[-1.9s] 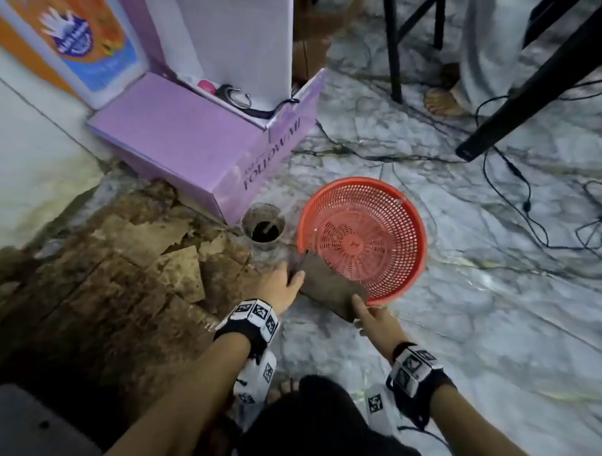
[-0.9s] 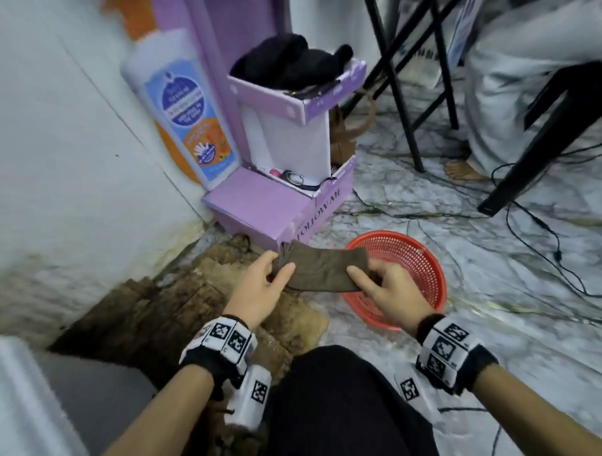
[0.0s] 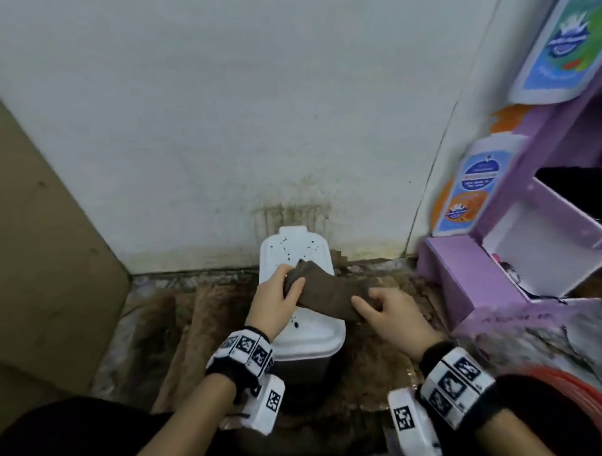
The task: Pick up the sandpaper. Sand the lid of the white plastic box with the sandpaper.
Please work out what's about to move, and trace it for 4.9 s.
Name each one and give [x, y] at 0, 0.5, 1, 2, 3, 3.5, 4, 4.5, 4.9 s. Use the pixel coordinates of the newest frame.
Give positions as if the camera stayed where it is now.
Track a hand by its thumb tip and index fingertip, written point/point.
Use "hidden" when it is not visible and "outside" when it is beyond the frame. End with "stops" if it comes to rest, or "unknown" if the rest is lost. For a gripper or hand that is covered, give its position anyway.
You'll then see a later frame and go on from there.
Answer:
dark brown sandpaper: [329, 291] [319, 303] [312, 291] [316, 296] [313, 285] [311, 259] [316, 298] [309, 250] [321, 312]
left hand: [303, 278]/[300, 283] [312, 272]/[309, 263] [276, 323]/[246, 298] [294, 341]/[258, 299] [293, 340]/[259, 297] [293, 338]/[260, 298] [291, 343]/[259, 299] stops
right hand: [354, 298]/[367, 316] [318, 328]/[337, 358] [299, 306]/[303, 278] [307, 307]/[307, 281] [304, 293]/[305, 268] [303, 267]/[304, 244] [306, 309]/[308, 280] [302, 257]/[303, 236] [310, 327]/[313, 295]

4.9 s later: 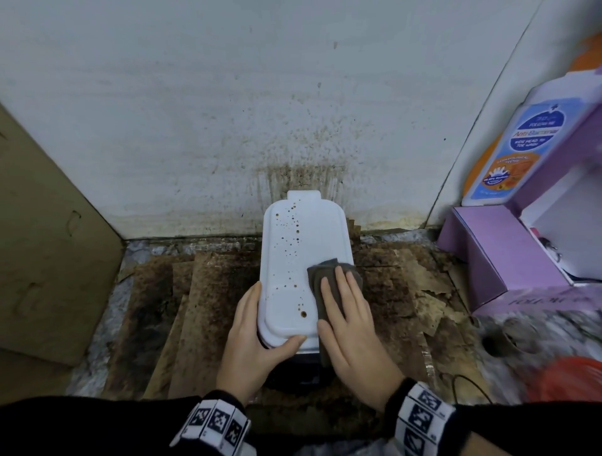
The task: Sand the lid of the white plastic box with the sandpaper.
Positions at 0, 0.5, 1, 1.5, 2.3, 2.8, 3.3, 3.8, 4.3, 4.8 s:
dark brown sandpaper: [335, 301] [320, 221] [327, 264] [326, 265] [334, 298] [324, 237] [329, 290] [328, 267] [328, 226] [332, 310]
right hand: [321, 319]/[325, 279] [310, 229]/[313, 203] [318, 274]/[323, 241] [315, 274]/[319, 242] [321, 315]/[325, 276] [312, 238]/[317, 212] [321, 297]/[327, 260] [319, 271]/[323, 237] [317, 225]/[323, 197] [328, 317]/[335, 277]

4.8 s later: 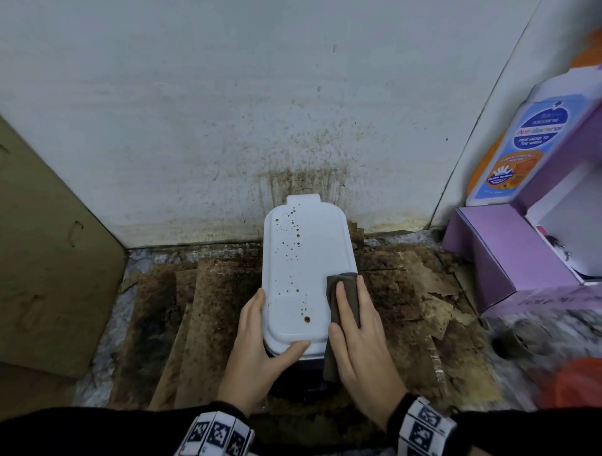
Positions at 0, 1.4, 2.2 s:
dark brown sandpaper: [340, 318] [345, 310] [334, 276]
right hand: [335, 325]/[341, 284] [345, 314]/[353, 278] [329, 278]/[329, 244]

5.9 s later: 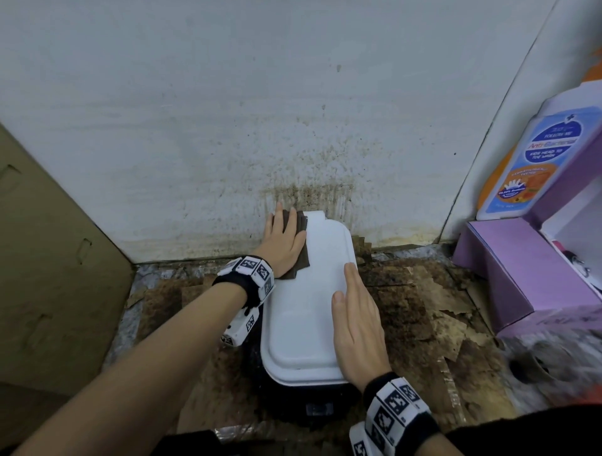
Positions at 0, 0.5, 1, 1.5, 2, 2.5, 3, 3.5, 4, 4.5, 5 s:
dark brown sandpaper: [292, 244] [292, 262] [292, 284] [292, 243] [297, 311] [292, 278] [292, 248] [292, 318] [297, 339] [295, 331] [306, 330]
right hand: [338, 295]/[347, 265] [341, 300]/[350, 269] [340, 299]/[347, 267] [339, 297]/[345, 266] [345, 302]/[350, 269] [345, 299]/[349, 267] [343, 297]/[348, 267] [347, 299]/[353, 270] [352, 300]/[356, 271] [361, 297]/[360, 270] [358, 298]/[358, 270]

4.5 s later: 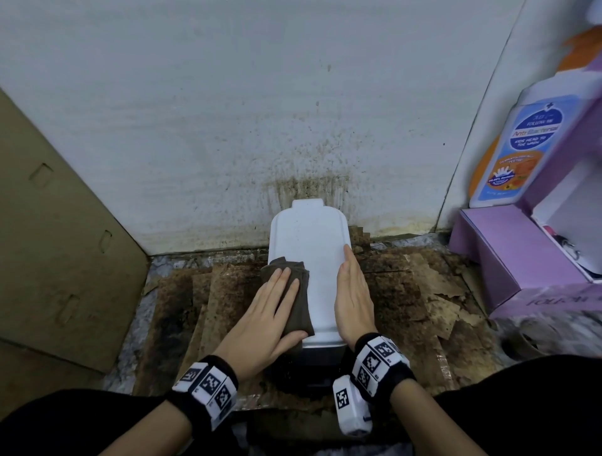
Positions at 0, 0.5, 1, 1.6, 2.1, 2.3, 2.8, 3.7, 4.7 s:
dark brown sandpaper: [290, 296] [299, 294] [299, 294] [297, 264] [300, 219] [295, 230] [295, 288] [297, 263] [331, 277]
left hand: [306, 329]/[295, 281] [321, 320]/[312, 279] [312, 308]/[306, 279] [307, 260]/[299, 232] [305, 209]/[299, 191] [304, 225]/[299, 204] [308, 286]/[302, 254] [310, 263]/[305, 236] [283, 278]/[275, 256]
right hand: [345, 263]/[347, 244] [343, 265]/[345, 244] [341, 265]/[344, 243] [338, 265]/[342, 241] [335, 264]/[340, 241] [335, 264]/[340, 240] [337, 267]/[343, 243] [342, 265]/[346, 241] [309, 282]/[323, 257]

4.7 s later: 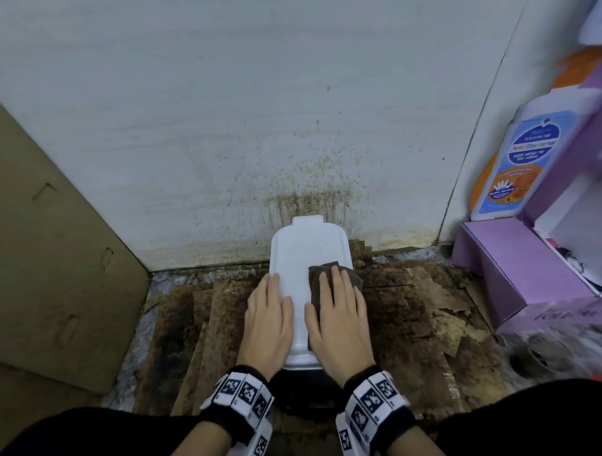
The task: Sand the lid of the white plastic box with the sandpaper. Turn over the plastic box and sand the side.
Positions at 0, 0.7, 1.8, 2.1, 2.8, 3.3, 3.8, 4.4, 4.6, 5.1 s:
dark brown sandpaper: [334, 296] [349, 305] [283, 294] [306, 318] [283, 309] [315, 328] [288, 315] [292, 315] [279, 309] [325, 337]
white plastic box with lid: [310, 297] [310, 297] [268, 294] stops
left hand: [285, 298]/[277, 275] [279, 301]/[270, 274] [268, 288]/[256, 259] [269, 296]/[253, 261] [264, 297]/[248, 262] [258, 298]/[242, 263] [259, 297]/[244, 263] [267, 296]/[250, 261] [265, 297]/[249, 262] [271, 297]/[254, 261]
right hand: [312, 303]/[325, 276] [345, 295]/[356, 274] [285, 296]/[289, 273] [309, 318]/[313, 298] [293, 318]/[292, 293] [315, 327]/[322, 311] [296, 320]/[296, 296] [296, 318]/[298, 295] [285, 316]/[287, 290] [328, 333]/[331, 318]

